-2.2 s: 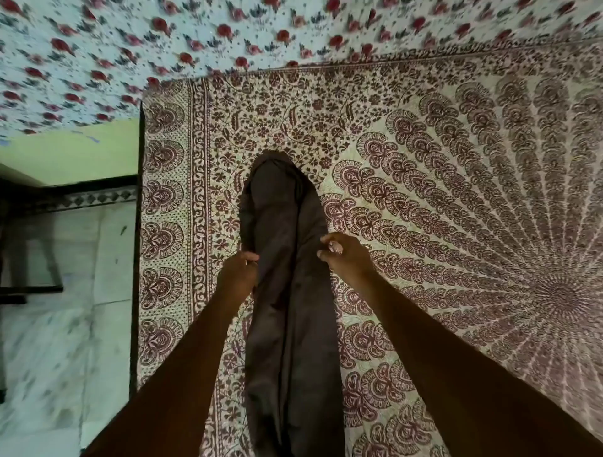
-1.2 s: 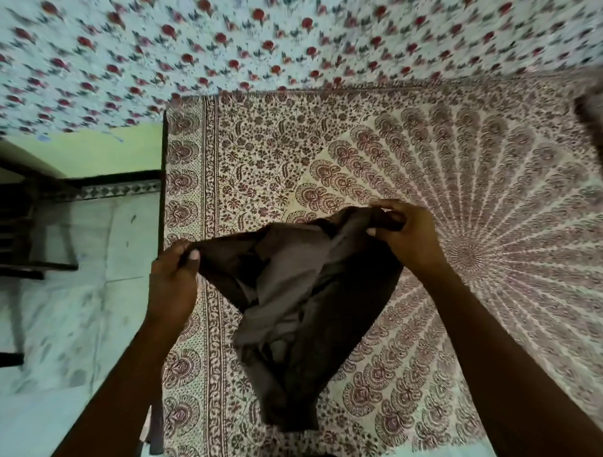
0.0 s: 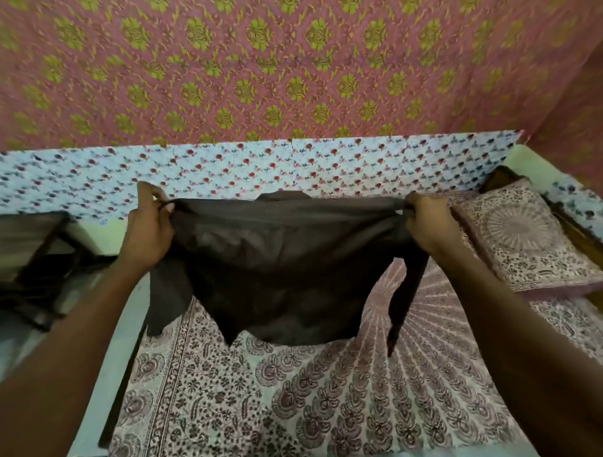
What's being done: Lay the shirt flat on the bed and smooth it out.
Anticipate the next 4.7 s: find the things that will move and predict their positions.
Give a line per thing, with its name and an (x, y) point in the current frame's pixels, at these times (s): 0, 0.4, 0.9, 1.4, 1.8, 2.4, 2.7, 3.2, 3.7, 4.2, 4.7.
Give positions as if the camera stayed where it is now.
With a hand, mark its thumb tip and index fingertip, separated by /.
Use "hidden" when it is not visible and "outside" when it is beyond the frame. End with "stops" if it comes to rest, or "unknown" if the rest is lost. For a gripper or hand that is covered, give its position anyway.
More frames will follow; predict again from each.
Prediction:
dark brown long-sleeved shirt: (287, 269) (324, 321) (313, 315) (315, 302) (318, 325) (311, 323) (312, 317) (309, 327) stops
left hand: (167, 210)/(173, 204) (223, 303)/(235, 303) (211, 241)/(216, 222) (252, 256)/(247, 238) (272, 265)/(265, 261) (282, 264)/(273, 264) (270, 256)/(269, 249) (292, 279)/(290, 265) (292, 296)/(288, 282) (300, 324)/(291, 308) (295, 346)/(283, 329)
right hand: (411, 211)/(405, 210) (444, 273)/(438, 279) (431, 223)/(425, 225) (388, 231)/(382, 225) (359, 255)/(361, 247) (335, 253)/(342, 255) (342, 249)/(342, 249) (302, 279)/(300, 268) (302, 291)/(304, 277) (308, 317)/(311, 302) (320, 341)/(326, 323)

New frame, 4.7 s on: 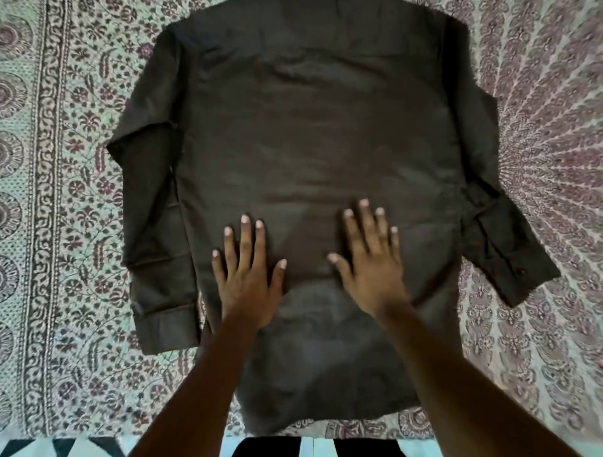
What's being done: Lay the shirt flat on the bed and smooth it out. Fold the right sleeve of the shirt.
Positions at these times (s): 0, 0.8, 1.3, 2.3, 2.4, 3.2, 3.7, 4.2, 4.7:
dark brown long-sleeved shirt: (322, 203) (320, 210) (314, 205) (314, 205) (314, 205) (314, 205) (314, 205) (321, 178) (305, 185)
left hand: (281, 260)/(257, 224) (174, 375)/(167, 360) (282, 352)/(245, 288) (298, 396)/(264, 316) (302, 391)/(282, 316) (370, 232)/(353, 188) (409, 196)/(386, 122) stops
right hand: (335, 255)/(353, 216) (363, 349)/(393, 306) (290, 324)/(300, 284) (377, 370)/(405, 331) (351, 367)/(367, 323) (404, 216)/(403, 188) (442, 115)/(446, 91) (475, 67)/(467, 63) (479, 173)/(487, 173)

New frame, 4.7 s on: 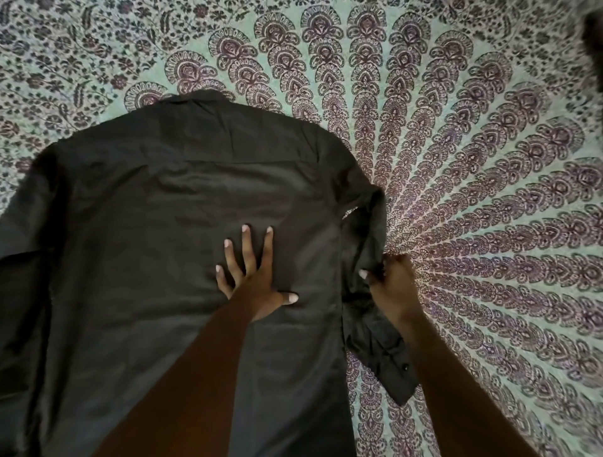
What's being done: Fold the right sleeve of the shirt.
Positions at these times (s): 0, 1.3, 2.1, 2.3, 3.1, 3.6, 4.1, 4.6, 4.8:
dark brown long-sleeved shirt: (198, 287) (310, 250) (335, 240) (327, 240) (204, 318) stops
left hand: (300, 296)/(268, 230) (451, 229)/(437, 221) (462, 233)/(456, 239) (439, 216)/(429, 221) (331, 184)/(318, 153) (443, 216)/(424, 181) (476, 223)/(435, 176) (343, 227)/(324, 202) (331, 285)/(312, 249)
right hand: (360, 271)/(371, 267) (556, 239)/(569, 243) (568, 240)/(593, 223) (562, 226)/(591, 206) (417, 213)/(437, 182) (456, 211)/(463, 184) (558, 225)/(576, 214) (447, 202)/(468, 189) (364, 206)/(378, 172)

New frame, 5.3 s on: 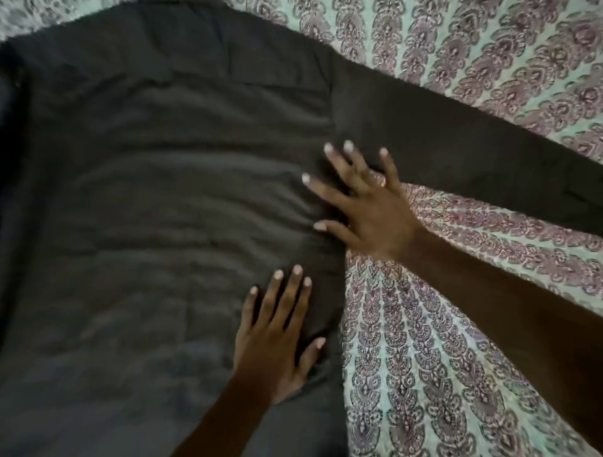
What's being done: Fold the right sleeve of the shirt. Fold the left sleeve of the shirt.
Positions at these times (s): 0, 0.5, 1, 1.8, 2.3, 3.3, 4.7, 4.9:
dark brown long-sleeved shirt: (179, 245) (179, 245) (179, 245) (179, 245) (179, 245) (179, 245) (211, 221) (206, 223)
left hand: (317, 335)/(301, 282) (276, 339)/(253, 285) (255, 404)/(225, 357) (165, 412)/(132, 369) outside/(42, 449) outside (44, 52)/(28, 20) (62, 47)/(59, 45)
right hand: (321, 219)/(313, 174) (322, 342)/(311, 292) (289, 383)/(286, 335) outside/(320, 413) (103, 444)/(103, 392) (29, 325)/(56, 276) (78, 114)/(112, 87) (83, 116)/(112, 84)

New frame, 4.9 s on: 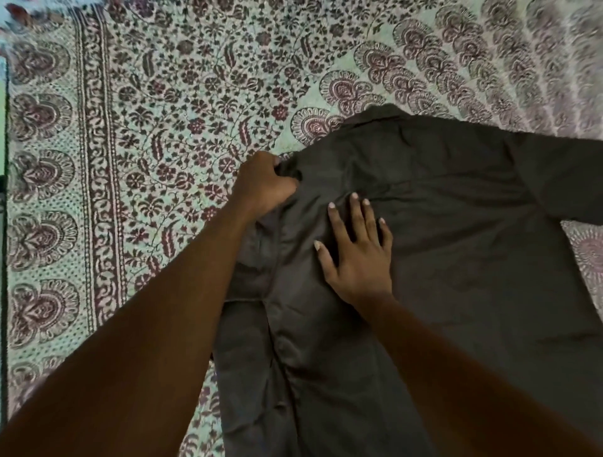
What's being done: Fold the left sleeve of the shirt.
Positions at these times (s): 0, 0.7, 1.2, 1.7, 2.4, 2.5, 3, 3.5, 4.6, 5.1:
dark brown long-sleeved shirt: (424, 306) (422, 304) (415, 300) (418, 294) (407, 321) (408, 331) (408, 348) (362, 380) (282, 346) (279, 335)
left hand: (296, 186)/(280, 183) (293, 157)/(273, 160) (310, 175)/(292, 149) (229, 266)/(222, 256) (237, 383)/(222, 328) (233, 395)/(216, 349) (159, 440)/(150, 428) outside outside outside
right hand: (322, 241)/(337, 205) (322, 241)/(337, 206) (337, 220)/(356, 175) (257, 225)/(259, 189) (240, 303)/(253, 326) (239, 305)/(241, 331) (230, 303)/(219, 328) (93, 397)/(82, 397) (75, 341)/(73, 329) (131, 355)/(152, 330)

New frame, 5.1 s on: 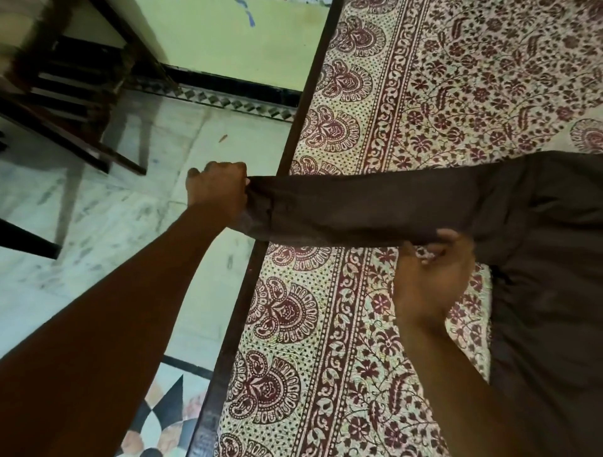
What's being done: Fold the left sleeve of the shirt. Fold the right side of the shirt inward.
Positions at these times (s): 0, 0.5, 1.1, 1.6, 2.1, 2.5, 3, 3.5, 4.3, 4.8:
dark brown long-sleeved shirt: (551, 297) (598, 365) stops
left hand: (243, 181)/(238, 179) (309, 225)/(312, 197) (364, 233)/(355, 197) (453, 206)/(440, 173) (549, 254)/(543, 217) outside outside/(583, 447) outside outside outside
right hand: (412, 246)/(434, 236) (322, 225)/(336, 184) (424, 238)/(426, 206) (548, 222)/(570, 198) (503, 386)/(510, 341) (578, 369)/(601, 330) outside outside outside outside

